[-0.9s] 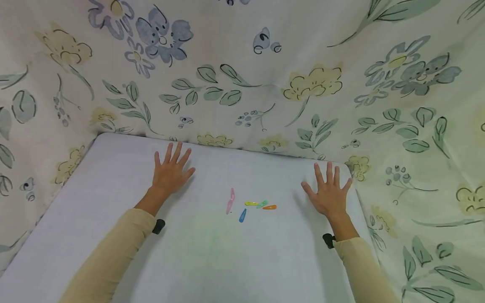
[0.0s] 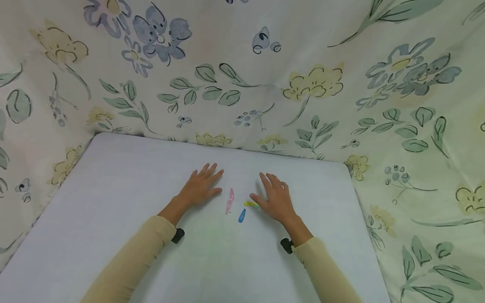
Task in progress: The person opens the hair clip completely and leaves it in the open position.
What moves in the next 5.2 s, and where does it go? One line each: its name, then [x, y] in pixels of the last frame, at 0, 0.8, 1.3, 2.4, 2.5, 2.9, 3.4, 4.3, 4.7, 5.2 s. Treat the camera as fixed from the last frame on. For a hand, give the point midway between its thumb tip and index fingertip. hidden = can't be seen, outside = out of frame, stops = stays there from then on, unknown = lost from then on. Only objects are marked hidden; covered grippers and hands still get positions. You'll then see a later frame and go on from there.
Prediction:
pink snap hair clip: [231, 194] [231, 194] [231, 194] [232, 195] [232, 195] [232, 196] [233, 196] [238, 192] stops
right hand: [255, 185] [236, 197] [234, 197] [233, 197] [233, 197] [234, 198] [236, 197] [243, 193] stops

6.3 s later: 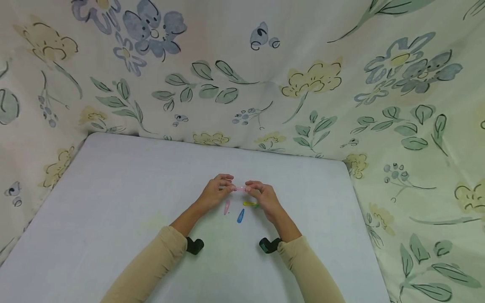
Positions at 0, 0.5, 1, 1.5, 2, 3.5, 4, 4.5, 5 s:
pink snap hair clip: [227, 207] [227, 207] [227, 207] [227, 207] [227, 207] [230, 202] [231, 199] [232, 194] [234, 194]
left hand: [234, 189] [235, 190] [233, 193] [232, 194] [229, 192] [226, 198] [227, 192] [226, 191] [229, 197]
right hand: [244, 190] [244, 190] [244, 192] [245, 192] [249, 191] [233, 204] [233, 204] [235, 201] [240, 197]

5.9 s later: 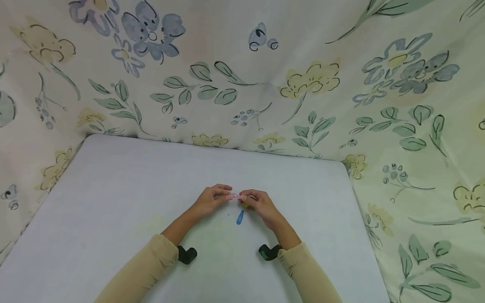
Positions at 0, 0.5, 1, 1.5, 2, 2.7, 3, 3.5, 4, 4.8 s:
left hand: [230, 198] [230, 198] [225, 198] [224, 202] [223, 202] [225, 201] [228, 200] [237, 202] [241, 203] [243, 206]
right hand: [239, 198] [240, 199] [238, 200] [244, 197] [249, 196] [255, 198] [259, 199] [260, 202] [258, 205] [257, 207]

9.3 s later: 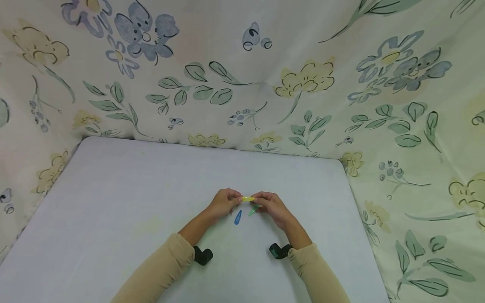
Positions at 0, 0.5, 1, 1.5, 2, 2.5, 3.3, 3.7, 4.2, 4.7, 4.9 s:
left hand: [241, 200] [240, 201] [239, 200] [238, 201] [238, 200] [236, 204] [239, 219] [238, 220] [236, 220] [238, 218] [239, 217]
right hand: [252, 201] [251, 201] [251, 199] [252, 198] [253, 198] [253, 201] [249, 206] [249, 208] stops

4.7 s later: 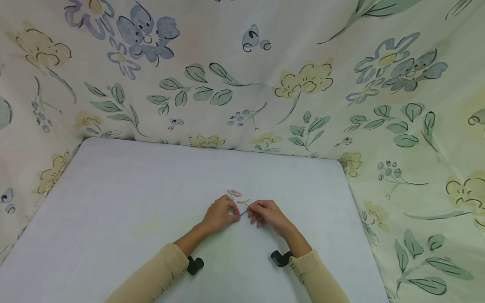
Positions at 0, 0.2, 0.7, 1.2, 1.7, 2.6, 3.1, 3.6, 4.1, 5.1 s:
left hand: [238, 218] [239, 216] [241, 215] [239, 208] [238, 207] [238, 206] [239, 206] [239, 206] [239, 205] [234, 208]

